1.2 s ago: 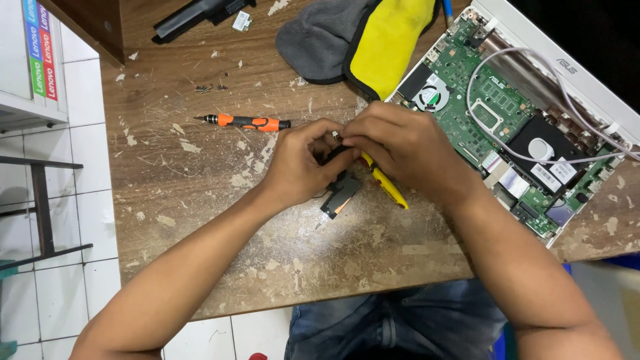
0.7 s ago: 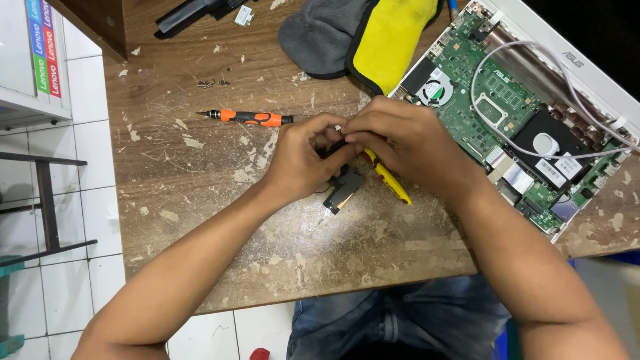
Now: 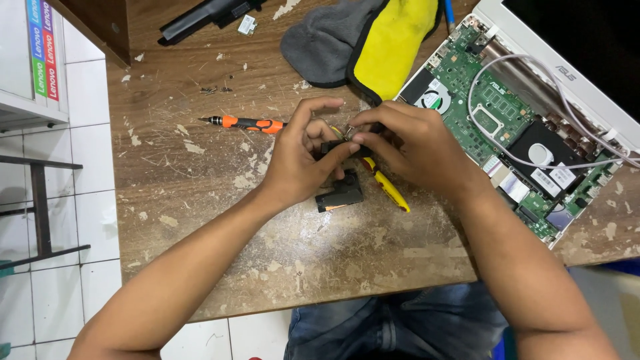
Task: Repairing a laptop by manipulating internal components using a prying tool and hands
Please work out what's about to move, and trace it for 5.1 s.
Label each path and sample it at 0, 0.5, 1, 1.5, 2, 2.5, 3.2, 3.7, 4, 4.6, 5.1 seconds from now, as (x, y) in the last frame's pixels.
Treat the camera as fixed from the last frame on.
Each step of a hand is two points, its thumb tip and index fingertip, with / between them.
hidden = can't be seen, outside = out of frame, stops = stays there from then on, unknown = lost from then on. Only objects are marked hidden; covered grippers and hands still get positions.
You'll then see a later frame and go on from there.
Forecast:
black speaker module with copper strip: (340, 194) (340, 194) (340, 194) (340, 194) (340, 194) (340, 194) (340, 194) (340, 194) (340, 194) (329, 189) (328, 189)
left hand: (354, 149)/(340, 104) (352, 145)/(340, 106) (352, 144)/(340, 108) (349, 140)/(338, 108) (351, 144)/(340, 111) (353, 144)/(345, 117) (348, 137)/(342, 115) (345, 133)/(338, 112) (345, 134)/(340, 113) (337, 127)/(333, 108) (338, 126)/(334, 110)
right hand: (354, 138)/(348, 125) (358, 131)/(350, 123) (357, 134)/(349, 126) (355, 132)/(349, 127) (353, 131)/(345, 124) (355, 133)/(345, 126) (355, 134)/(346, 127) (360, 126)/(354, 121) stops

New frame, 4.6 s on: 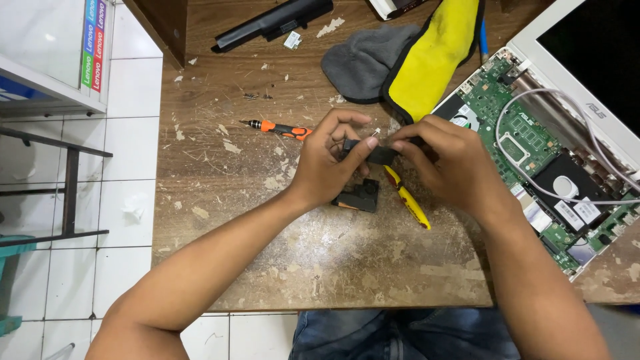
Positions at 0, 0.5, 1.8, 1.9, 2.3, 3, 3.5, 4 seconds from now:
black laptop speaker module with wires: (370, 153) (371, 153) (375, 156) (375, 156) (373, 154) (377, 157) (381, 159) (381, 163)
left hand: (371, 140)/(368, 123) (372, 140)/(369, 125) (374, 143)/(372, 127) (371, 141)/(373, 126) (376, 144)/(373, 126) (385, 157)/(378, 126) (388, 162)/(379, 130) (388, 163)/(379, 131)
right hand: (395, 145)/(392, 140) (394, 142)/(392, 139) (394, 140)/(391, 141) (392, 142)/(388, 141) (390, 158)/(389, 147) (390, 150)/(390, 137) (385, 152)/(387, 139) (384, 153)/(388, 138)

